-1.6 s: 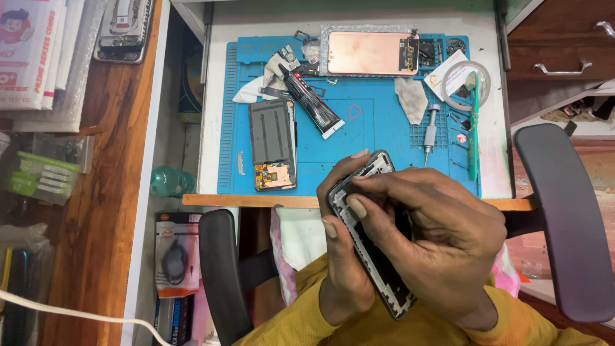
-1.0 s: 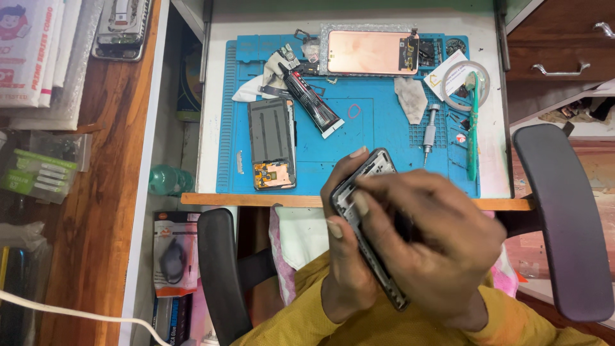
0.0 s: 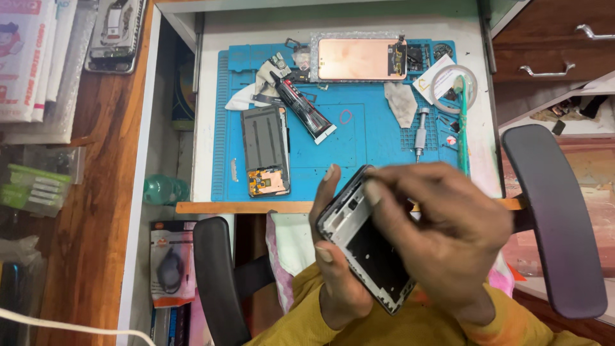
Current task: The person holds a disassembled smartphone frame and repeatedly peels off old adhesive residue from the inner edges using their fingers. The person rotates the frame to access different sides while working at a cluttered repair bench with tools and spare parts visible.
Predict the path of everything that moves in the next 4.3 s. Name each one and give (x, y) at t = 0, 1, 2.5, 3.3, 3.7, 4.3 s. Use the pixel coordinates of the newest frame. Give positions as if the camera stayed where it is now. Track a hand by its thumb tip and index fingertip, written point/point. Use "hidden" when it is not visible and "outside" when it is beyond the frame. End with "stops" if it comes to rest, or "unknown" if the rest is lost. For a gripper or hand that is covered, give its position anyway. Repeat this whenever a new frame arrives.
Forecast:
black and silver smartphone frame: (375, 242) (376, 241) (382, 243) stops
left hand: (314, 244)/(333, 170) (317, 233)/(342, 169) (331, 227)/(359, 177) (343, 224)/(372, 180) (341, 227)/(374, 181) (338, 223)/(374, 178)
right hand: (375, 187)/(382, 168) (365, 202)/(376, 177) (352, 221)/(360, 201) (359, 211)/(368, 194) (372, 212)/(386, 186) (365, 212)/(377, 193)

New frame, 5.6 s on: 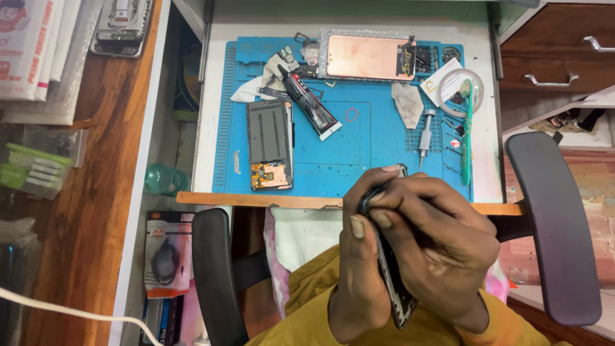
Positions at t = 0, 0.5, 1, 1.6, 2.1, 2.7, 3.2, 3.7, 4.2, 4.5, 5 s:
black and silver smartphone frame: (395, 248) (395, 249) (396, 249) (398, 250) (397, 256) (402, 260) (406, 264) (405, 267) (408, 265) (409, 270) (400, 266)
left hand: (351, 217)/(385, 171) (345, 213)/(384, 169) (339, 212)/(381, 170) (345, 203)/(392, 171) (346, 200)/(396, 172) (353, 203)/(395, 178) (355, 203)/(404, 177) (355, 203)/(397, 180) (356, 204)/(408, 180) (361, 208)/(409, 184) (349, 202)/(394, 183)
right hand: (382, 205)/(385, 186) (384, 199)/(387, 182) (371, 208)/(377, 189) (391, 204)/(392, 187) (400, 210)/(391, 191) (408, 200)/(396, 185) (401, 205)/(400, 188) (403, 205)/(394, 193) (410, 204)/(405, 186) (403, 206)/(404, 194) (400, 200)/(386, 188)

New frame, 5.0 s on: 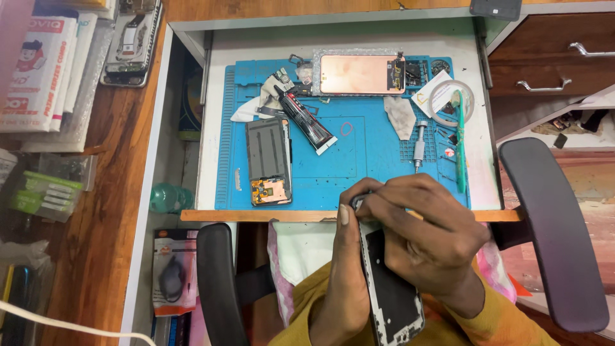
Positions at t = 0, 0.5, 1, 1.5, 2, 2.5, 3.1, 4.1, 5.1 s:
black and silver smartphone frame: (390, 268) (385, 267) (362, 239) (358, 228) (363, 214) (379, 219) (387, 224) (382, 223) (397, 235)
left hand: (340, 209)/(383, 189) (334, 203)/(375, 181) (319, 187)/(365, 178) (310, 182)/(348, 168) (311, 180)/(313, 177) (326, 175)/(336, 166) (330, 192)/(334, 174) (336, 188)/(328, 177) (343, 198)/(329, 182)
right hand: (387, 205)/(371, 193) (377, 206)/(366, 194) (440, 164)/(425, 169) (368, 244)/(369, 230) (377, 218)/(398, 233) (393, 224)/(416, 240) (409, 225)/(433, 238) (394, 243)/(420, 263) (420, 237)/(444, 252)

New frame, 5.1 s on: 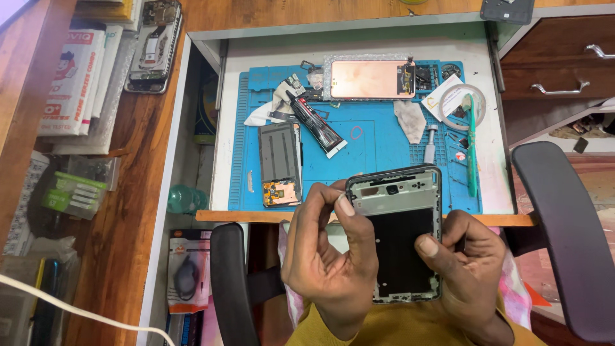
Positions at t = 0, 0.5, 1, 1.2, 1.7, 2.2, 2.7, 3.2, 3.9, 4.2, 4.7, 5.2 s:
black and silver smartphone frame: (399, 236) (405, 239) (411, 245) (410, 242) (407, 240) (380, 238) (387, 248) (385, 253) (391, 256) (393, 258) (392, 259) (387, 255)
left hand: (343, 199)/(330, 184) (332, 212)/(318, 197) (351, 218)/(341, 216) (372, 210)/(341, 195) (329, 205)/(331, 188) (305, 211)/(354, 152) (312, 206)/(368, 170) (317, 205)/(374, 172) (324, 209)/(382, 182) (328, 208)/(385, 181) (326, 209)/(385, 182) (329, 204)/(379, 182)
right hand: (424, 239)/(448, 255) (431, 237)/(451, 252) (443, 236)/(428, 233) (442, 238)/(454, 253) (434, 243)/(458, 260) (428, 218)/(423, 205) (383, 217)/(390, 197) (367, 207)/(373, 187) (364, 213)/(376, 190) (370, 214)/(381, 192) (369, 211)/(383, 187) (362, 204)/(370, 184)

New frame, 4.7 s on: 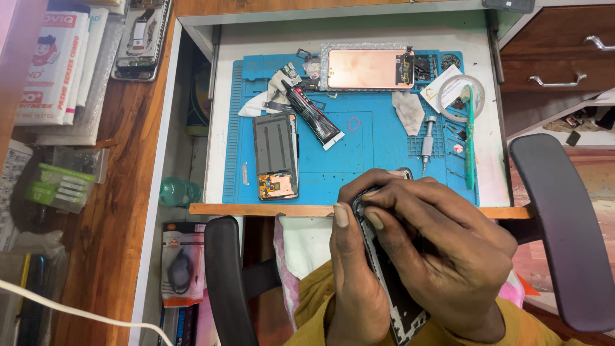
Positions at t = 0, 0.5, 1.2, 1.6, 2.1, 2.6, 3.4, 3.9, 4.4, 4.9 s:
black and silver smartphone frame: (397, 258) (391, 253) (384, 244) (383, 241) (378, 240) (381, 241) (386, 244) (388, 249) (389, 248) (384, 250)
left hand: (328, 206)/(389, 177) (331, 201)/(382, 177) (328, 190)/(385, 175) (330, 192)/(380, 173) (326, 187)/(375, 167) (327, 187)/(376, 168) (334, 195)/(386, 174) (337, 208)/(385, 181) (339, 210)/(387, 184) (327, 198)/(380, 173)
right hand: (373, 208)/(388, 183) (365, 200)/(375, 180) (357, 199)/(366, 184) (362, 189)/(370, 169) (366, 189)/(372, 171) (364, 190)/(370, 171) (364, 200)/(373, 184) (372, 206)/(381, 188) (370, 215)/(381, 199) (385, 205)/(384, 175)

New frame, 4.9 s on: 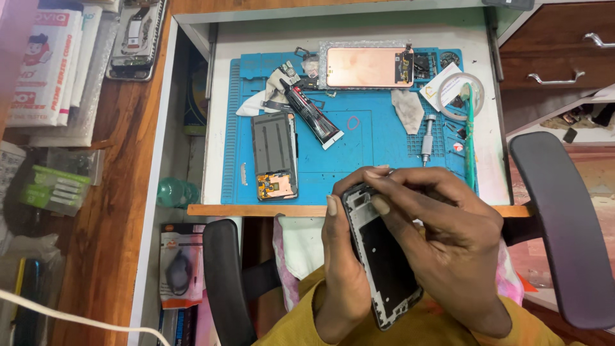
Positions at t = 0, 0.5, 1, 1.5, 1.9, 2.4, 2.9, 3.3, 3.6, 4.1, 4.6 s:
left hand: (324, 199)/(378, 174) (327, 197)/(380, 176) (330, 201)/(387, 179) (330, 204)/(380, 181) (334, 204)/(384, 177) (329, 201)/(382, 178) (327, 199)/(381, 179) (327, 202)/(381, 179) (326, 200)/(383, 179) stops
right hand: (383, 206)/(382, 176) (370, 205)/(372, 182) (372, 203)/(381, 179) (371, 203)/(382, 185) (374, 202)/(382, 183) (366, 206)/(373, 186) (361, 213)/(364, 193) (369, 209)/(371, 187) (366, 209)/(369, 190) (364, 212)/(370, 198) (371, 205)/(378, 188)

